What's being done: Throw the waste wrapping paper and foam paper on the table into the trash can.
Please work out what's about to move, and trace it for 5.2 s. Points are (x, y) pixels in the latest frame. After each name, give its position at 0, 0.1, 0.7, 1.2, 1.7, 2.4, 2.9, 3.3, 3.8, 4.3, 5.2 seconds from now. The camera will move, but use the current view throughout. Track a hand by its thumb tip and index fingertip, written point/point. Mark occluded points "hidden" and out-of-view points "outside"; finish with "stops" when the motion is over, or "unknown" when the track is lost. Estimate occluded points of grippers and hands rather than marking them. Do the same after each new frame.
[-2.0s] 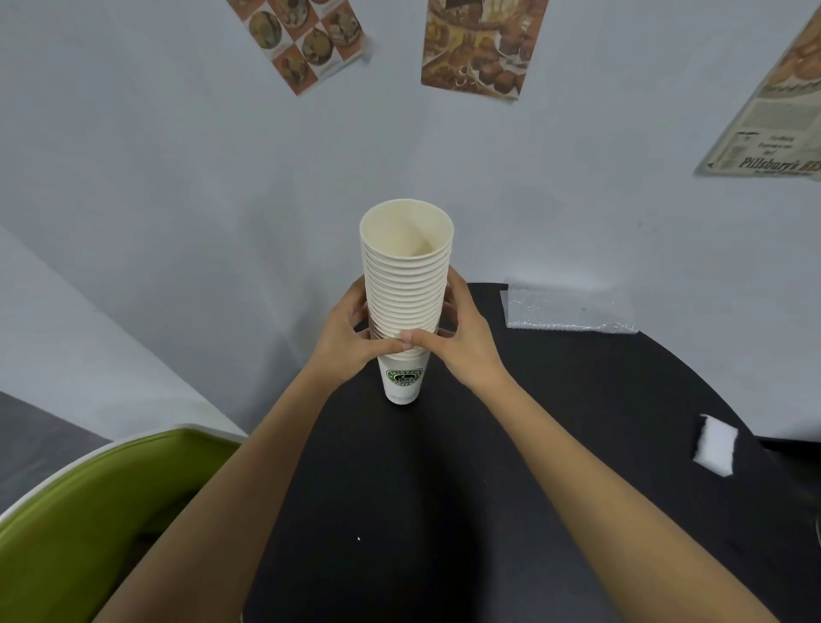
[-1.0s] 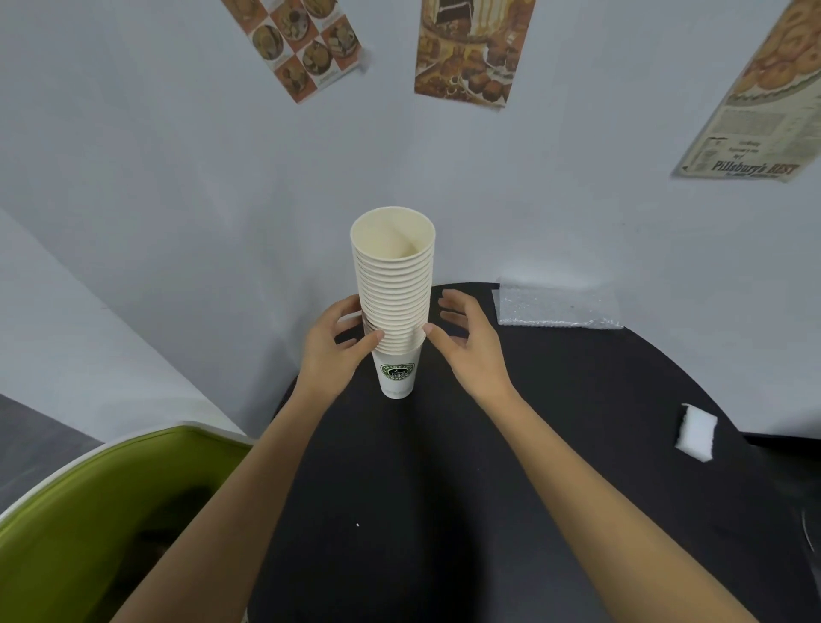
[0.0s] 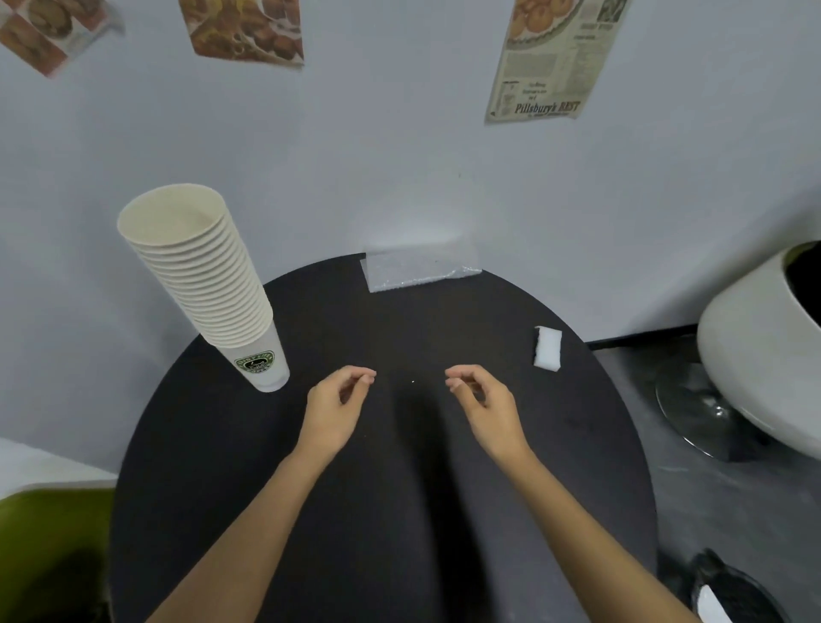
sheet of bubble wrap: (421, 266) (421, 266) (421, 266) (421, 266) (422, 264) (424, 271) (475, 315) (583, 387) (669, 409) (718, 420) outside
small white foam piece: (548, 348) (548, 348) (548, 348) (548, 348) (548, 348) (548, 348) (548, 348) (548, 348) (548, 348) (555, 349) (745, 503)
left hand: (365, 381)/(377, 376) (375, 378)/(386, 373) (392, 380)/(399, 362) (385, 373)/(398, 351) (384, 375)/(398, 352) (383, 379)/(396, 356) (403, 403)/(412, 374) (457, 420)/(470, 406) (544, 374)/(539, 345) (556, 365)/(561, 341) (743, 520)/(736, 480)
right hand: (454, 382)/(445, 377) (460, 380)/(451, 375) (448, 334)/(441, 329) (428, 288)/(425, 278) (416, 283)/(413, 266) (439, 278)/(432, 269) (496, 328)/(486, 314) (615, 414)/(606, 397) (705, 442)/(697, 427) (750, 448)/(740, 435) outside

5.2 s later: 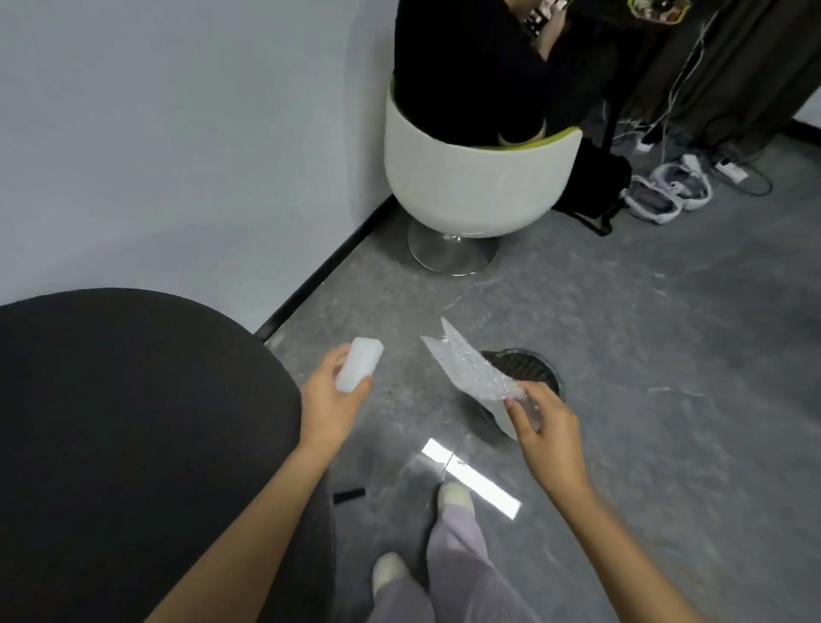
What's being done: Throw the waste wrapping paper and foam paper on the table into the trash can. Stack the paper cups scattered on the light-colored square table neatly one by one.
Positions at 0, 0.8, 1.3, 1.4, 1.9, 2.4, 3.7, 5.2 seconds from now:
sheet of bubble wrap: (478, 376) (618, 349) (565, 350) (552, 356) (523, 375) (569, 355) hidden hidden
small white foam piece: (359, 364) (526, 357) (520, 374) (516, 379) hidden hidden hidden hidden
left hand: (366, 379)/(351, 346) (531, 373)/(525, 349) (522, 383)/(515, 366) (517, 389)/(511, 373) (494, 384)/(497, 383) (537, 334)/(551, 335) outside unknown
right hand: (508, 401)/(500, 388) (634, 367)/(629, 368) (574, 365)/(573, 358) (557, 368)/(556, 360) (531, 385)/(533, 379) (620, 335)/(612, 334) outside unknown

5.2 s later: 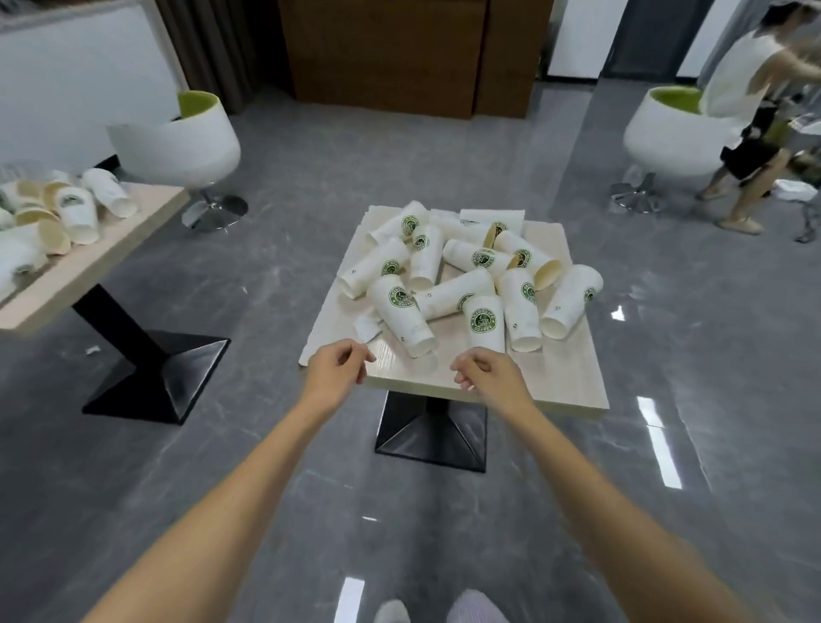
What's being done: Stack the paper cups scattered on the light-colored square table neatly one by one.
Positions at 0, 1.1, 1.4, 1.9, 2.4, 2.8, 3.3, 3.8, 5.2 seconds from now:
white paper cup with green logo: (375, 267) (375, 267) (392, 265) (390, 271) (369, 279) (350, 289) (333, 296) (342, 296) (390, 281)
white paper cup with green logo: (402, 315) (402, 315) (402, 315) (402, 315) (402, 315) (402, 315) (397, 316) (405, 267) (411, 242)
left hand: (361, 350)/(371, 366) (382, 260)/(379, 242) (392, 271)/(390, 238) (388, 281)/(388, 238) (375, 283)/(369, 235) (361, 284)/(347, 237) (344, 289)/(329, 241) (345, 297)/(343, 246) (403, 271)/(398, 226)
right hand: (461, 361)/(451, 371) (452, 276)/(446, 278) (447, 277)/(441, 276) (423, 273)/(420, 274) (400, 268)/(398, 271) (384, 270)/(381, 268) (371, 276)/(372, 284) (420, 226)/(414, 227) (413, 237)/(407, 228)

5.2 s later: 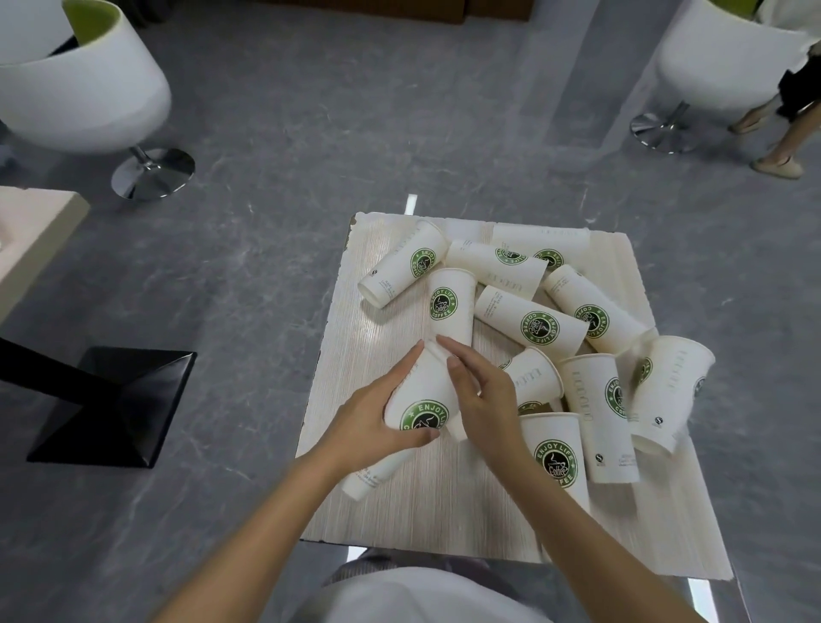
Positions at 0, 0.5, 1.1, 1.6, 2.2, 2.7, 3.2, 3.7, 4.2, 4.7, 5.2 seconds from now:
white paper cup with green logo: (410, 417) (435, 425) (436, 428) (424, 424) (428, 432) (445, 433) (455, 438) (448, 432) (434, 430) (400, 433) (393, 441)
white paper cup with green logo: (445, 358) (475, 373) hidden hidden hidden hidden hidden hidden hidden hidden hidden
white paper cup with green logo: (558, 468) (558, 468) (565, 492) (553, 470) (557, 366) (505, 379) (511, 380) (503, 375) hidden hidden hidden
white paper cup with green logo: (529, 382) (529, 382) (529, 382) (529, 382) (529, 382) (529, 382) (529, 382) (529, 382) (509, 388) (500, 400) (512, 357)
left hand: (440, 433)/(423, 338) (463, 444)/(447, 349) (458, 447)/(446, 354) (444, 442)/(436, 351) (445, 458)/(446, 360) (464, 456)/(462, 356) (480, 459)/(470, 361) (477, 442)/(458, 356) (464, 438)/(441, 354) (425, 438)/(408, 355) (419, 454)/(408, 366)
right hand: (451, 359)/(437, 337) (527, 375)/(512, 368) (538, 420)/(527, 415) (583, 413)/(556, 401) (634, 335)/(620, 307) (510, 378)/(497, 352) (497, 387)/(492, 362) (546, 363)/(534, 348) (541, 367)/(536, 346) (545, 371)/(530, 352) (581, 333)/(574, 301)

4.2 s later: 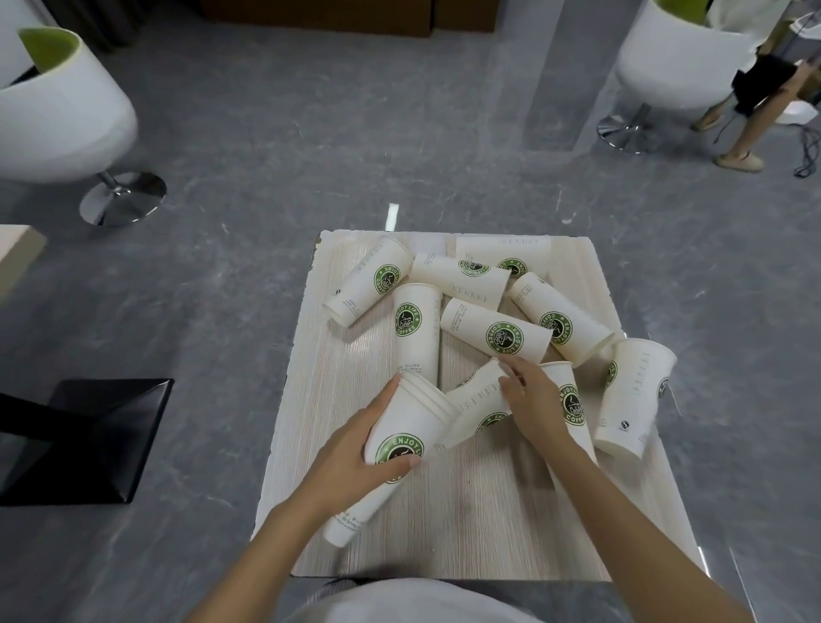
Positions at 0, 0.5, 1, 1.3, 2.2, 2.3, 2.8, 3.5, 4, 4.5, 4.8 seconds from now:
white paper cup with green logo: (391, 455) (357, 460) (350, 470) (361, 473) (384, 466) (390, 463) (415, 457) (419, 457) (381, 454) (372, 464) (380, 462)
white paper cup with green logo: (473, 402) (463, 416) (467, 374) (440, 392) (434, 395) (437, 392) (470, 390) hidden hidden hidden hidden
white paper cup with green logo: (568, 407) (568, 407) (568, 407) (568, 407) (568, 407) (568, 407) (568, 407) (584, 430) (544, 433) (506, 389) (468, 415)
left hand: (421, 461)/(397, 375) (384, 462)/(363, 379) (377, 482)/(364, 389) (387, 485)/(378, 391) (413, 470)/(402, 382) (419, 469)/(410, 378) (443, 468)/(433, 375) (444, 468)/(435, 377) (406, 461)/(394, 374) (397, 483)/(400, 387) (406, 477)/(408, 381)
right hand: (505, 379)/(499, 358) (507, 383)/(492, 364) (534, 345)/(525, 313) (470, 373)/(457, 344) (434, 396)/(422, 371) (439, 393)/(428, 367) (526, 370)/(516, 356) (546, 383)/(547, 367) (547, 377)/(525, 357) (567, 330)/(544, 310) (504, 358)/(487, 338)

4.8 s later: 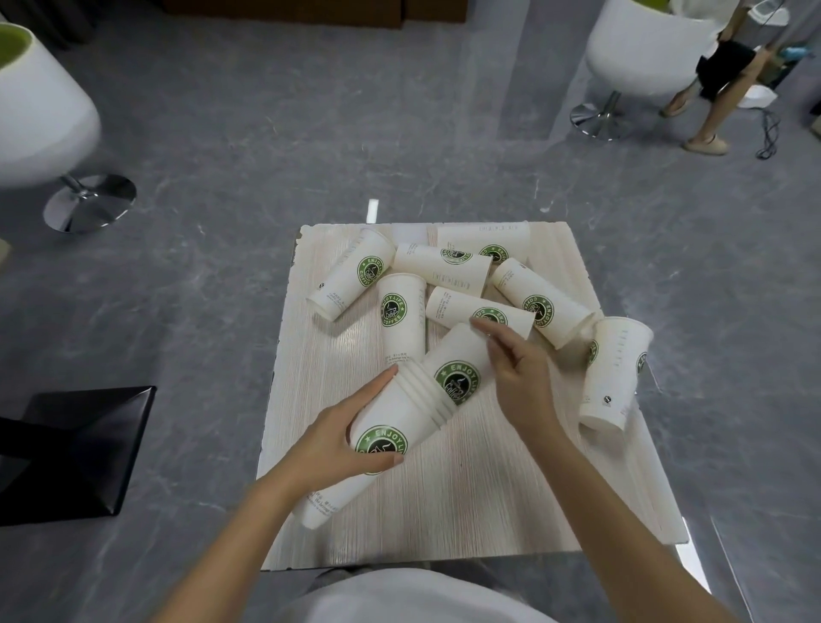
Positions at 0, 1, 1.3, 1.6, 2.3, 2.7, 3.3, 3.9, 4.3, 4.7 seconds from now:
white paper cup with green logo: (373, 448) (393, 438) (399, 437) (402, 437) (390, 432) (381, 439) (389, 450) (393, 444) (392, 438) (375, 431)
white paper cup with green logo: (455, 369) (448, 355) (469, 357) hidden hidden hidden hidden hidden hidden hidden
white paper cup with green logo: (478, 313) (478, 313) (478, 313) (478, 313) (499, 325) (523, 327) (485, 364) (461, 353) (451, 348) (430, 337)
left hand: (400, 462)/(397, 368) (427, 448)/(418, 350) (433, 443)/(425, 354) (436, 442)/(424, 356) (422, 437)/(410, 352) (416, 444)/(408, 356) (424, 459)/(423, 367) (426, 448)/(422, 359) (428, 439)/(418, 351) (417, 432)/(398, 343)
right hand: (489, 341)/(472, 321) (449, 369)/(440, 344) (476, 354)/(463, 336) (536, 335)/(533, 314) (539, 344)/(541, 316) (579, 333)/(578, 303) (511, 346)/(495, 321) (462, 363)/(449, 343) (453, 359)/(439, 340) (433, 342)/(418, 338)

